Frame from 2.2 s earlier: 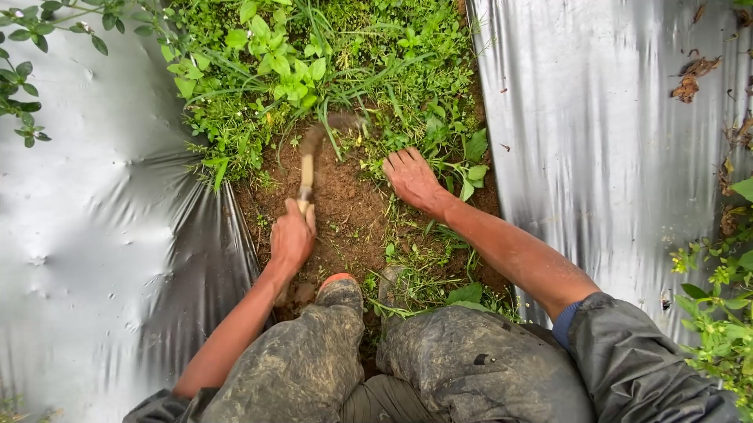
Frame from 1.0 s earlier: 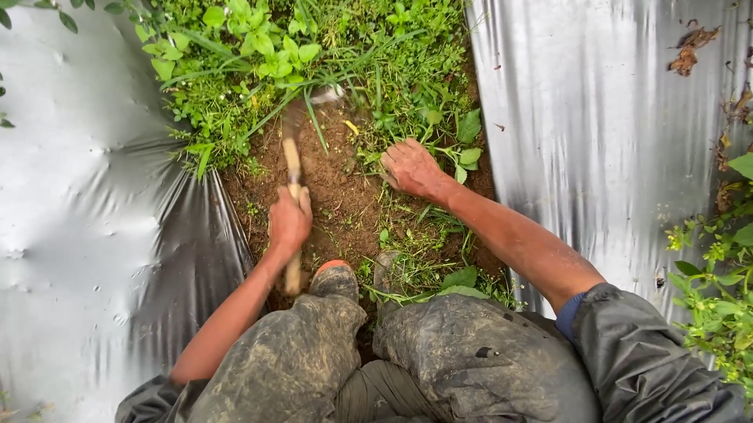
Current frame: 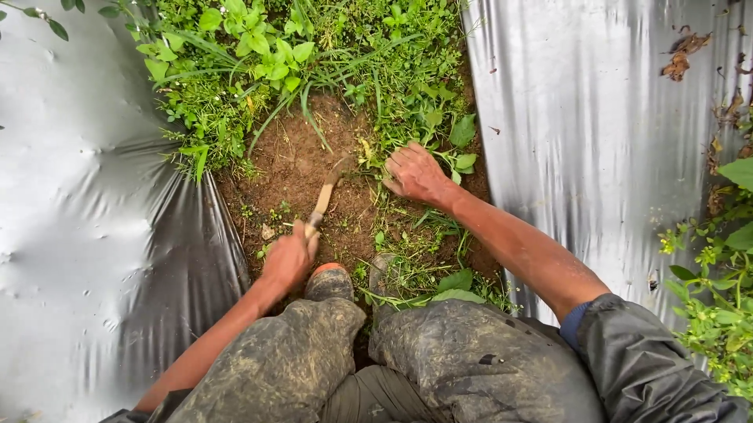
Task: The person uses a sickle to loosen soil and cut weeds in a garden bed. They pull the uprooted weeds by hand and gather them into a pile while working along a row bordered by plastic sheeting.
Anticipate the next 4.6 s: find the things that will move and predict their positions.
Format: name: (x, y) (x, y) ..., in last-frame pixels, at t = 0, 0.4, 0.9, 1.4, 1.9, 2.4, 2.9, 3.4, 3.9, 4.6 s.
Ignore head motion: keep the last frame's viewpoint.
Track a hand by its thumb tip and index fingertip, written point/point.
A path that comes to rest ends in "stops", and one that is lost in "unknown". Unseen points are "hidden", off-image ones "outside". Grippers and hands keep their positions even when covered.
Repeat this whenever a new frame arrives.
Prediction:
sickle with wooden handle: (316, 216) (320, 215) (307, 178) (327, 161) (321, 152) (312, 158) (325, 169) (332, 198) (318, 183) (319, 198)
clump of broad-leaved weeds: (444, 139) (444, 139) (435, 125) (442, 120) (444, 124) (448, 130) (457, 189) stops
left hand: (315, 237)/(309, 243) (324, 236)/(315, 245) (312, 195)/(305, 198) (329, 179)/(325, 182) (324, 167)/(319, 173) (317, 173)/(314, 180) (334, 178)/(326, 181) (333, 220)/(323, 223) (316, 197)/(310, 202) (318, 214)/(313, 220)
right hand: (378, 180)/(394, 173) (382, 165)/(388, 156) (390, 137)/(395, 123) (385, 140)/(390, 133) (393, 145)/(397, 141) (396, 153)/(401, 150) (400, 196)/(405, 204) (403, 208)/(417, 213) stops

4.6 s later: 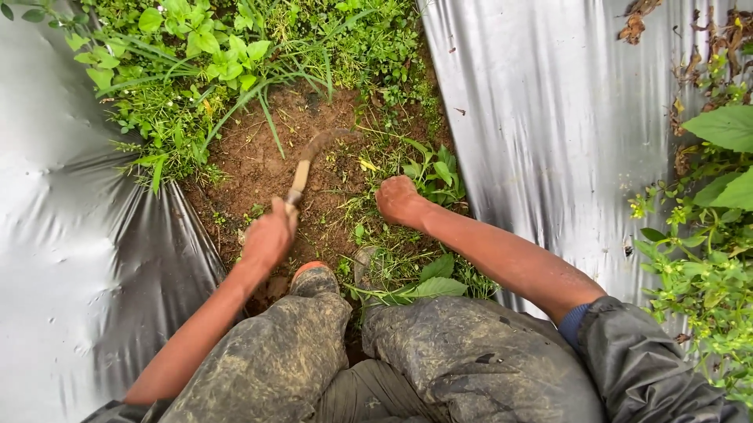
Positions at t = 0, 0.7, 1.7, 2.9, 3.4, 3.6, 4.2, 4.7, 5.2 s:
sickle with wooden handle: (294, 196) (298, 217) (276, 227) (279, 196) (263, 165) (332, 203) (295, 186) (260, 180) (257, 180)
clump of broad-leaved weeds: (432, 172) (433, 171) (431, 170) (433, 173) (426, 180) (430, 179) (415, 165) (420, 164) (404, 197)
left hand: (294, 213)/(290, 219) (299, 236)/(295, 240) (284, 244)/(278, 250) (282, 211)/(277, 216) (272, 180)/(272, 186) (332, 232)/(320, 232) (298, 204)/(289, 207) (276, 200)/(256, 207) (268, 196)/(255, 205)
right hand: (387, 202)/(396, 206) (387, 201)/(397, 205) (388, 200)/(396, 205) (403, 211)/(405, 212) (404, 213)/(403, 211) (391, 213)/(400, 218) (351, 172)/(350, 152) (361, 172)/(373, 170) (356, 96)/(344, 58)

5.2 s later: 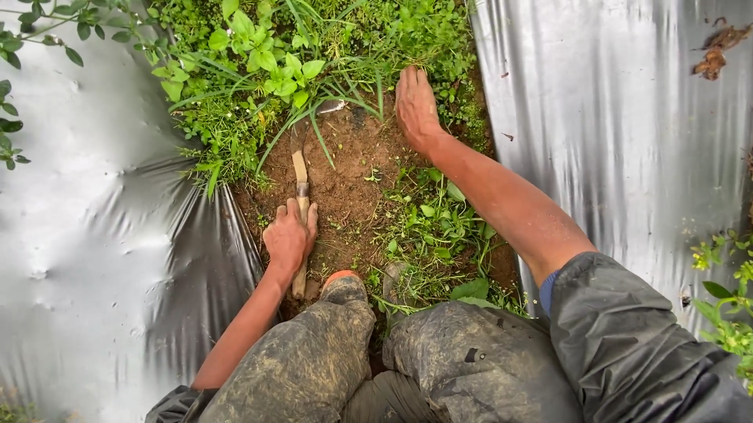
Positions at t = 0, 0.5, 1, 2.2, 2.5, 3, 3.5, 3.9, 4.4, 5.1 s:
right hand: (404, 114)/(395, 76) (412, 153)/(427, 163) (412, 125)/(407, 118) (445, 92)/(452, 85) (424, 160)/(436, 167) (425, 121)/(435, 114) (407, 173)/(412, 172) (429, 98)/(436, 92) (430, 71)/(416, 42) (411, 144)/(415, 124)

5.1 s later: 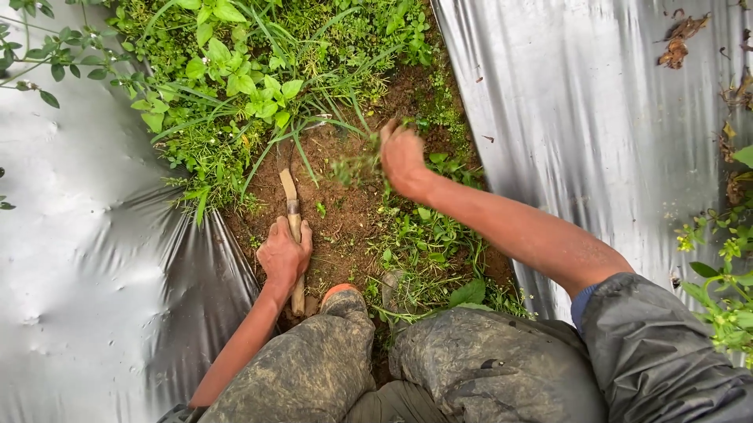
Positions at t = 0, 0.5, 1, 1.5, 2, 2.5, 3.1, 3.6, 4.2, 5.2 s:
sickle with wooden handle: (293, 207) (299, 210) (323, 167) (332, 183) (352, 223) (323, 203) (233, 261) (203, 278) (223, 255) (162, 248)
left hand: (306, 225)/(291, 234) (309, 231)/(296, 237) (330, 187)/(320, 195) (341, 204)/(337, 210) (355, 239)/(348, 239) (329, 230)/(316, 223) (250, 275)/(233, 275) (221, 288)/(206, 293) (238, 254)/(251, 271) (179, 269)/(170, 270)
right hand: (394, 150)/(397, 130) (411, 193)/(421, 194) (426, 225)/(421, 210) (431, 234)/(443, 238) (448, 235)/(453, 237) (452, 226)/(460, 221) (297, 200)/(296, 193) (203, 169)/(176, 160) (224, 158)/(237, 153) (256, 151)/(255, 150)

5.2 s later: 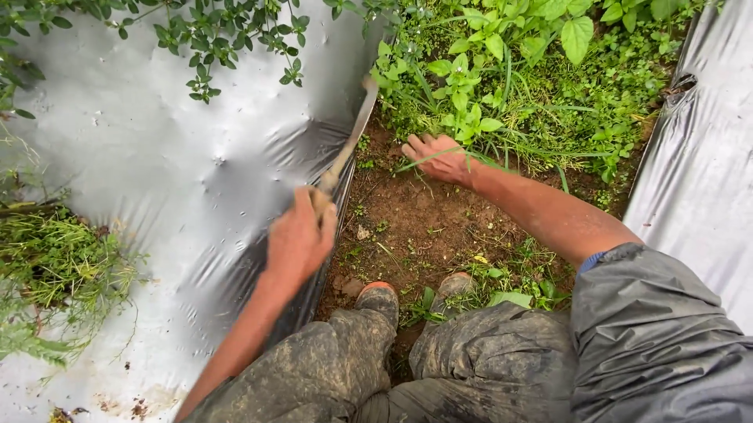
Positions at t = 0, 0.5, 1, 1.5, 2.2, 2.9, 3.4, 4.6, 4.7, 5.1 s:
sickle with wooden handle: (328, 182) (227, 73) (225, 75) (232, 74) (231, 78) (230, 76) (230, 76) (231, 77) (231, 80) (234, 74)
handful of thin grassy weeds: hidden hidden hidden hidden hidden hidden (410, 63) (411, 74) (410, 76) (403, 157)
left hand: (330, 207)/(318, 201) (223, 85)/(205, 70) stops
right hand: (418, 153)/(417, 152) (392, 119)/(387, 106) (392, 117)/(400, 116) (398, 108)/(396, 107) (403, 131)/(411, 134) (410, 111)/(416, 113) (420, 121)/(418, 106) (401, 98)/(393, 85) (422, 104)/(407, 88) (401, 124)/(405, 125)

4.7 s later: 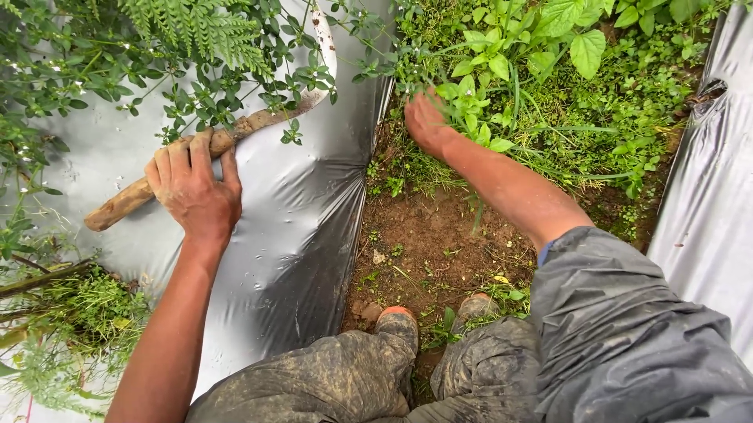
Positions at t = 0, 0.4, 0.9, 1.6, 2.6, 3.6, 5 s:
handful of thin grassy weeds: (416, 92) (413, 178) (396, 180) (402, 191) (399, 176) (412, 140) (420, 130)
right hand: (430, 120)/(413, 105) (408, 146)/(413, 146) (395, 160)/(394, 140) (377, 184)/(381, 157) (407, 116)/(397, 122) (419, 143)/(417, 129) (438, 120)/(432, 119)

